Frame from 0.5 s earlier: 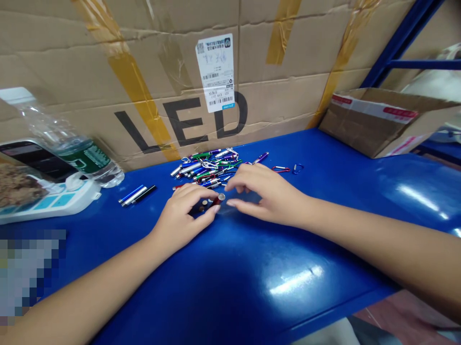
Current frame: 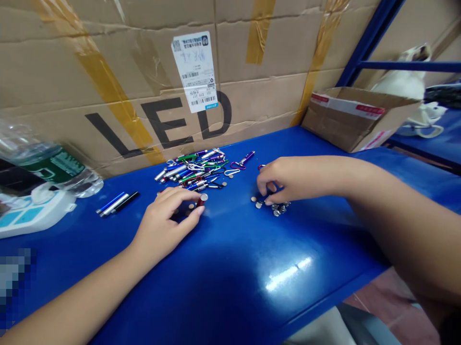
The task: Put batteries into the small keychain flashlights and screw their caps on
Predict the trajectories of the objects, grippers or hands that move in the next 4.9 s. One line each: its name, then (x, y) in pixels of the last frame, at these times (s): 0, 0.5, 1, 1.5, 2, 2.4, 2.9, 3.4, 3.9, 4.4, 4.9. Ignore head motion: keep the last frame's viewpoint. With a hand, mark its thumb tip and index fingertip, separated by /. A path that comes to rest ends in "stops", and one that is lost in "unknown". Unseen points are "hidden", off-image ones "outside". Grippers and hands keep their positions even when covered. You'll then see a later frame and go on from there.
red keychain flashlight: (199, 201) (202, 203) (204, 215) (207, 214) (211, 218) (216, 226) (208, 215) (214, 220) (208, 216) (211, 216) (207, 210)
silver flashlight end cap: hidden (273, 203) (217, 211) (223, 210) (224, 215) (225, 225) (222, 212) (222, 218) (218, 215) (218, 215) (218, 207)
silver button battery: (205, 197) (207, 199) (212, 210) hidden hidden hidden hidden hidden hidden hidden hidden
left hand: (200, 206)/(202, 202) (203, 207)/(205, 203) (206, 218)/(211, 212) (205, 219)/(218, 209) (210, 222)/(220, 214) (207, 228)/(220, 221) (209, 217)/(218, 211) (201, 225)/(218, 218) (209, 219)/(217, 211) (200, 223)/(215, 211) (207, 217)/(214, 204)
right hand: (270, 198)/(268, 200) (270, 205)/(281, 208) (221, 215)/(222, 213) (228, 212)/(228, 209) (226, 216)/(231, 217) (219, 225)/(231, 230) (224, 215)/(229, 218) (215, 210)/(224, 231) (217, 219)/(226, 222) (213, 205)/(228, 229) (248, 176)/(256, 178)

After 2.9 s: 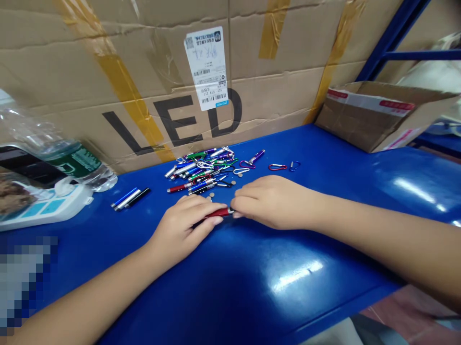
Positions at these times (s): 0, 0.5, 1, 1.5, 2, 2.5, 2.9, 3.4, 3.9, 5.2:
red keychain flashlight: (218, 213) (223, 219) (220, 214) (223, 214) (220, 207) (215, 208) (201, 203) (208, 218) (209, 213) (215, 215)
red carabiner clip: (278, 167) (278, 167) (278, 167) (278, 167) (270, 170) (260, 175) (249, 180) (229, 219) (229, 204) (232, 200)
silver flashlight end cap: (231, 211) (232, 217) (228, 213) (227, 213) (228, 205) (225, 205) (210, 199) (214, 212) (216, 208) (224, 207)
left hand: (218, 214)/(227, 209) (211, 222)/(227, 216) (219, 216)/(226, 209) (210, 220)/(225, 209) (217, 214)/(223, 202) (215, 213)/(220, 204) (208, 207)/(213, 200) (220, 213)/(210, 230) (218, 213)/(224, 218) (223, 217)/(230, 213)
right hand: (233, 213)/(239, 217) (225, 208)/(234, 229) (227, 217)/(235, 221) (222, 203)/(237, 228) (258, 175)/(267, 177) unknown

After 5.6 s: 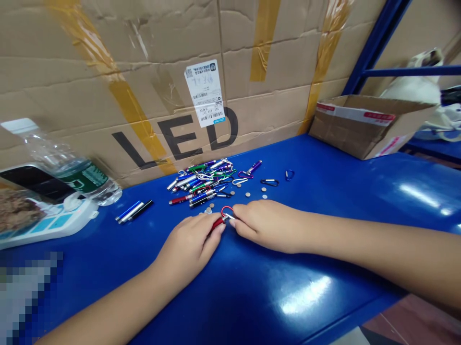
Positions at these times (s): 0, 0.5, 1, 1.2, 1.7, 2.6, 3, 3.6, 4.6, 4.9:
red keychain flashlight: (216, 223) (194, 190) (190, 177) (189, 172) stops
black keychain flashlight: (141, 210) (141, 210) (141, 210) (141, 210) (140, 210) (173, 213) (171, 234) (176, 239) (193, 252) (189, 247)
silver button battery: hidden hidden hidden hidden hidden hidden hidden hidden (207, 245) (201, 236)
left hand: (221, 225)/(226, 218) (206, 190)/(207, 179) (173, 172)/(174, 162) (145, 198)/(142, 193) (137, 213)/(131, 215) (171, 220)/(174, 206) (180, 233)/(188, 225) (183, 239)/(193, 230) (202, 252)/(212, 243) (198, 247)/(207, 235)
right hand: (230, 221)/(237, 224) (230, 229)/(233, 221) (243, 292)/(204, 237) (245, 296)/(204, 237) (240, 294)/(205, 238) unknown

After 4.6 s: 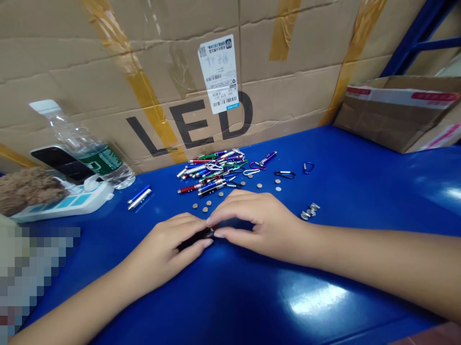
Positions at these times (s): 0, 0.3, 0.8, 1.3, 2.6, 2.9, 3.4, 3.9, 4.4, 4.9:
silver button battery: (212, 231) (207, 223) (213, 228) (213, 231) hidden hidden hidden hidden hidden hidden
silver button battery: hidden hidden hidden hidden hidden hidden (233, 225) (234, 223) (215, 225) (211, 229)
left hand: (207, 238)/(218, 231) (204, 233)/(213, 223) (205, 234)/(216, 224) (206, 238)/(217, 226) (203, 236)/(214, 226) (203, 236)/(213, 225) (202, 237)/(214, 226) (202, 238)/(213, 226) (205, 239)/(217, 227) (206, 237)/(213, 228)
right hand: (217, 231)/(204, 231) (230, 211)/(224, 207) (235, 209)/(233, 210) (239, 214)/(239, 216) (219, 219)/(210, 211) (232, 204)/(222, 210) (234, 205)/(223, 209) (235, 225)/(231, 226) (218, 225)/(217, 227) (214, 240)/(216, 240)

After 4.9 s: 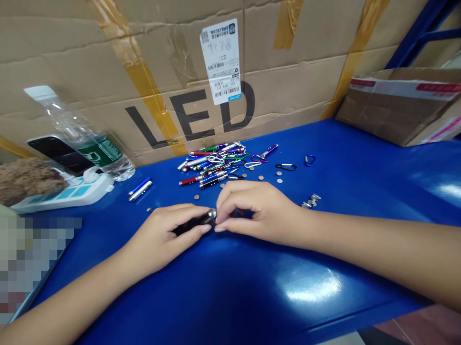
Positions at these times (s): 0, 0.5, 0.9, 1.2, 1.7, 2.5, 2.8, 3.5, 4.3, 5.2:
black keychain flashlight: (196, 222) (195, 225) (194, 223) (190, 218) (196, 234) (200, 232) (240, 243) (236, 228) (229, 214) (217, 216)
silver button battery: (215, 217) (211, 218) (208, 214) (206, 212) hidden hidden hidden hidden hidden hidden
silver button battery: (149, 210) (149, 210) (149, 210) (149, 210) (149, 210) (206, 204) hidden hidden (241, 206) (235, 209)
left hand: (208, 225)/(215, 217) (208, 226)/(218, 219) (207, 223)/(215, 219) (202, 220)/(211, 212) (207, 238)/(219, 230) (210, 238)/(222, 228) (252, 249)/(258, 245) (243, 236)/(250, 233) (239, 222)/(241, 212) (229, 221)/(229, 212)
right hand: (217, 227)/(219, 227) (220, 222)/(214, 227) (222, 223)/(212, 225) (221, 219)/(208, 214) (196, 197)/(192, 199) (224, 197)/(221, 200) (249, 223)/(249, 214) (257, 219)/(254, 228) (255, 197)/(246, 201) (293, 206)/(286, 205)

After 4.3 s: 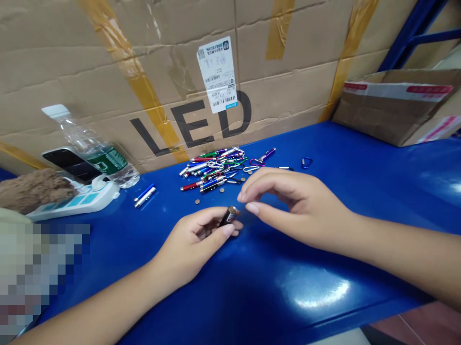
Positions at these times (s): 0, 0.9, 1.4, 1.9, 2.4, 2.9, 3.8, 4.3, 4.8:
black keychain flashlight: (228, 218) (216, 219) (222, 230) (223, 232) (221, 234) (222, 248) (233, 223) (227, 234) (229, 226)
silver flashlight end cap: hidden hidden (250, 211) (242, 228) (237, 223) (239, 246) (241, 220) (241, 231) (238, 224)
silver button battery: (233, 210) (230, 213) (236, 225) hidden hidden hidden hidden hidden hidden
left hand: (236, 225)/(239, 215) (228, 224)/(228, 215) (230, 234)/(239, 226) (229, 234)/(240, 229) (232, 231)/(241, 231) (238, 249)/(228, 269) (226, 227)/(232, 219) (233, 235)/(237, 250) (225, 228)/(236, 224)
right hand: (249, 201)/(241, 205) (290, 208)/(283, 207) (249, 212)/(250, 215) (244, 227)/(244, 228) (239, 224)/(242, 226) (251, 239)/(244, 242) (239, 212)/(253, 231) (247, 235)/(254, 242) (239, 217)/(250, 244)

